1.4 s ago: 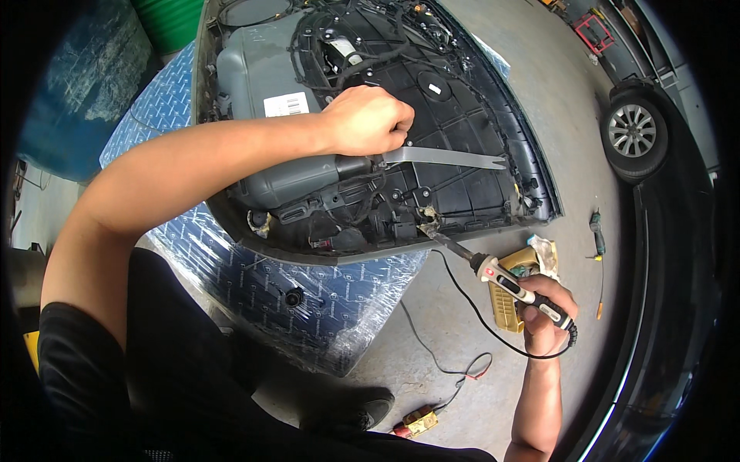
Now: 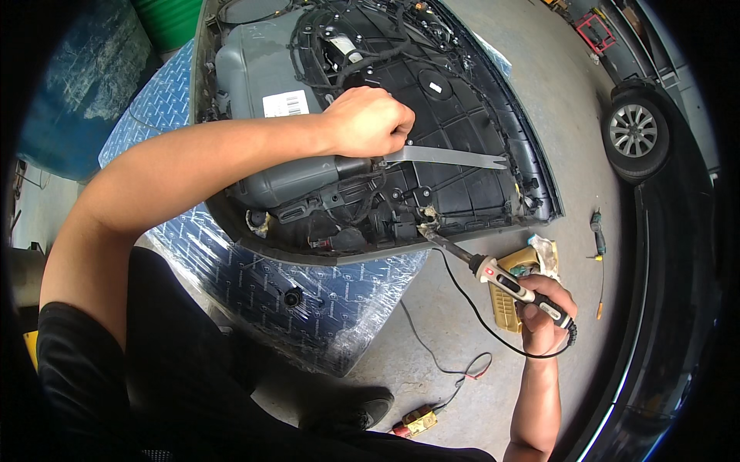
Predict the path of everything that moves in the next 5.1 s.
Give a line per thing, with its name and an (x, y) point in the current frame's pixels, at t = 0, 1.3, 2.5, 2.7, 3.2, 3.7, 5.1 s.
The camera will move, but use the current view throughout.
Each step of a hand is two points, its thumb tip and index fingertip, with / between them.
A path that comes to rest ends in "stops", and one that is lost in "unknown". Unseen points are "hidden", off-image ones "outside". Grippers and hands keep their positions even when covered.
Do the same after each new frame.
right hand: (526, 310)/(520, 284) (542, 289)/(527, 266) (536, 296)/(524, 272) (540, 295)/(527, 272) (521, 313)/(519, 288) (513, 317)/(515, 291) (533, 291)/(524, 270)

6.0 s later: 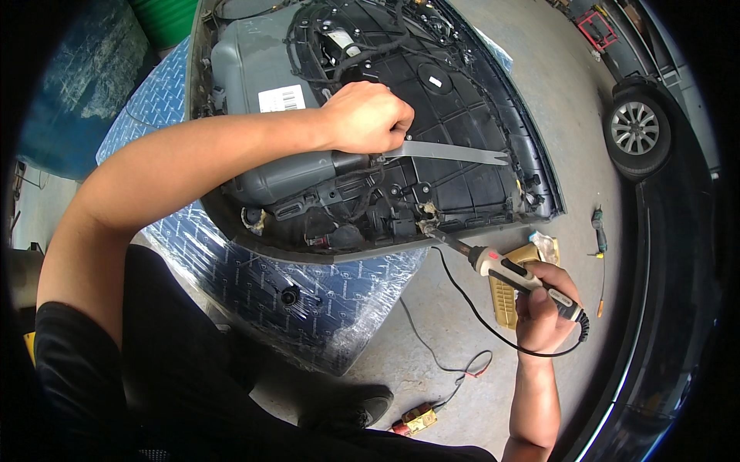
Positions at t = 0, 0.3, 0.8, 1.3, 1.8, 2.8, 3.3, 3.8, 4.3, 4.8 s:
beige and black soldering iron: (497, 266) (516, 259) (508, 256) (509, 263) (508, 267) (516, 256) (512, 251) (511, 262) (499, 268) (584, 218)
left hand: (394, 136)/(392, 132) (394, 136)/(393, 131) (394, 136)/(394, 131) (394, 136)/(393, 131) (395, 136)/(395, 131) (395, 137)/(393, 132) (394, 136)/(392, 134) (394, 136)/(392, 133) (400, 145)/(395, 136) (348, 261)/(338, 244)
right hand: (539, 287)/(530, 267) (558, 287)/(544, 264) (554, 280)/(537, 262) (551, 296)/(536, 271) (541, 312)/(533, 282) (560, 285)/(546, 263) (557, 274)/(541, 254) (545, 298)/(535, 271) (529, 312)/(525, 283) (590, 266)/(597, 232)

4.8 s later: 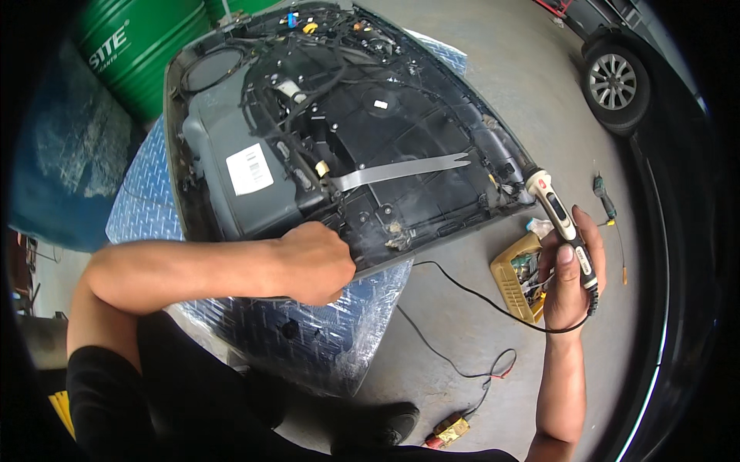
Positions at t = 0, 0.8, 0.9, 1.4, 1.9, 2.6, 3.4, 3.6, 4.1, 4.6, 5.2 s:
beige and black soldering iron: (548, 199) (459, 193) (459, 229) (502, 282) (466, 302) (426, 307) (453, 291) (455, 291) (542, 244) (562, 245) (540, 252)
left hand: (330, 292)/(319, 279) (378, 419)/(361, 410) (368, 419)/(358, 412) (362, 445)/(363, 441) (397, 421)/(399, 413) (401, 422)/(403, 411) (402, 424)/(403, 414) (402, 423)/(403, 413) (403, 413)/(409, 408) (407, 369)/(406, 360) (186, 238)/(189, 218)
right hand: (564, 248)/(570, 208) (484, 259)/(482, 215) (490, 278)/(485, 241) (542, 331)/(549, 286) (470, 349)/(484, 318) (439, 367)/(436, 328) (478, 342)/(474, 313) (481, 340)/(476, 310) (550, 309)/(564, 277) (561, 316)/(575, 284) (538, 312)/(557, 278)

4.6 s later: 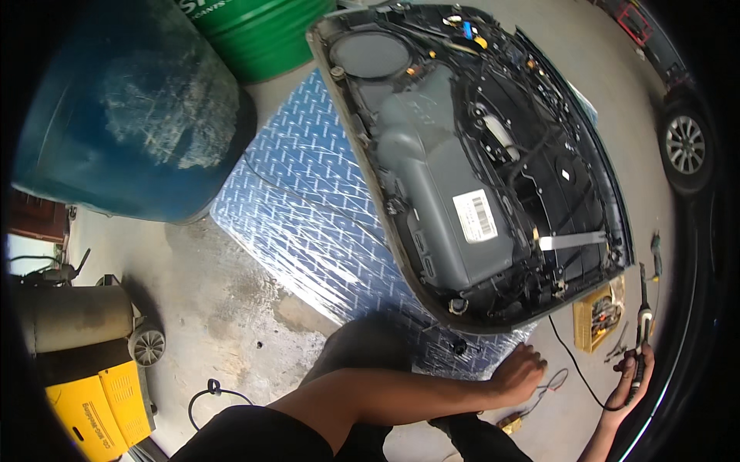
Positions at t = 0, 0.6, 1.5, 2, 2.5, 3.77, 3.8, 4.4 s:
beige and black soldering iron: (644, 321) (636, 324) (616, 334) (612, 351) (598, 353) (597, 351) (596, 352) (600, 333)
thin black plastic welding rod: (318, 201) (318, 201) (421, 286) (403, 300) (381, 303) (422, 243) (424, 244) (439, 241)
left hand: (534, 377)/(535, 371) (355, 251)/(366, 231) (530, 282)/(529, 276) (513, 286)/(512, 280) (515, 272)/(508, 269) (510, 282)/(511, 279) (511, 282)/(512, 279) (530, 274)/(528, 270)
right hand: (634, 360)/(642, 343) (628, 357)/(637, 339) (609, 364)/(614, 352) (616, 387)/(616, 362) (600, 390)/(605, 367) (601, 385)/(607, 366) (600, 383)/(606, 365) (609, 362)/(609, 343)

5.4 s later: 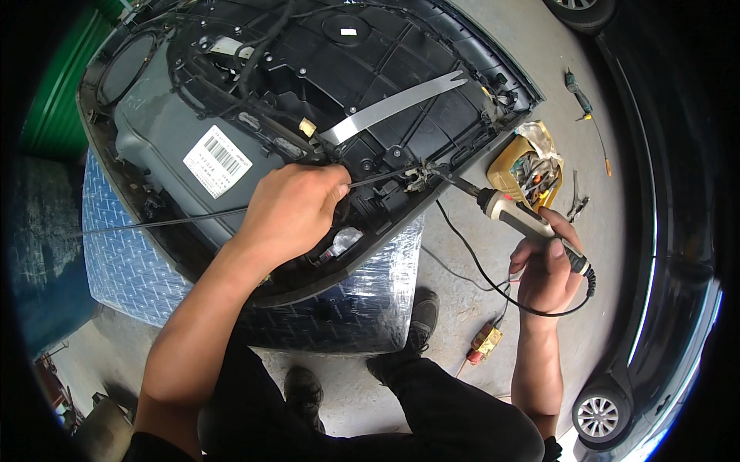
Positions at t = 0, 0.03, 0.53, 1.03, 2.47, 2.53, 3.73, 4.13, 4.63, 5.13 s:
beige and black soldering iron: (512, 214) (512, 214) (522, 202) (521, 207) (513, 196) (513, 195) (513, 187) (511, 180) (514, 177) (526, 203)
thin black plastic welding rod: (214, 215) (214, 215) (215, 213) (207, 221) (220, 230) (220, 230) (219, 223) (216, 222) (215, 219) (208, 232)
left hand: (343, 188)/(338, 187) (342, 188)/(338, 187) (343, 189)/(340, 189) (336, 192)/(336, 193) (342, 181)/(347, 175) (342, 181)/(347, 175) (337, 181)/(345, 171) (335, 178)/(343, 168) (339, 177)/(345, 169) (330, 167)/(333, 161)
right hand: (558, 240)/(539, 209) (558, 240)/(539, 209) (578, 225)/(554, 196) (567, 232)/(553, 204) (559, 203)/(543, 188) (560, 202)/(544, 187) (555, 196)/(541, 180) (563, 171)/(543, 169) (564, 167)/(544, 171) (575, 203)/(558, 192)

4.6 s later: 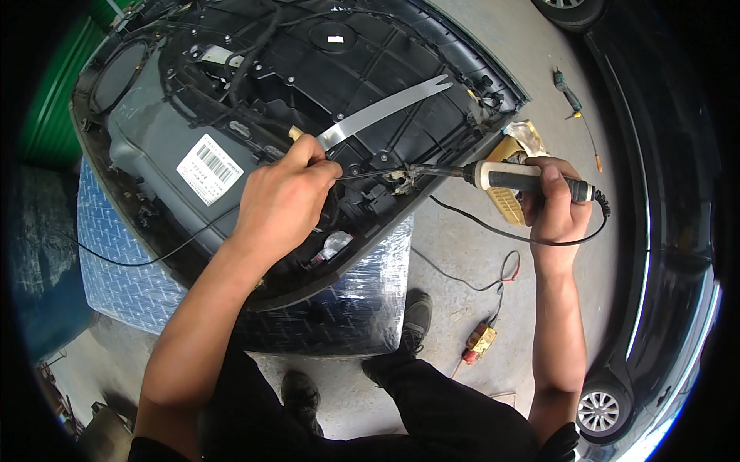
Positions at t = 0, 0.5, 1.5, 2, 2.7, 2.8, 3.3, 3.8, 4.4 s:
beige and black soldering iron: (499, 177) (512, 202) (516, 203) (518, 202) (502, 195) (501, 197) (500, 189) (498, 181) (499, 175)
thin black plastic welding rod: (208, 226) (202, 239) (186, 314) (164, 323) (198, 299) (199, 299) (208, 286) (209, 274) (219, 259)
left hand: (327, 183)/(332, 174) (318, 173)/(321, 167) (318, 193)/(321, 188) (303, 180)/(307, 177) (331, 185)/(338, 173) stops
right hand: (549, 165)/(529, 170) (561, 200)/(544, 190) (567, 200)/(549, 193) (571, 204)/(551, 193) (552, 202)/(536, 186) (549, 205)/(534, 189) (551, 187)/(530, 179) (549, 170)/(528, 171) (550, 162)/(528, 169)

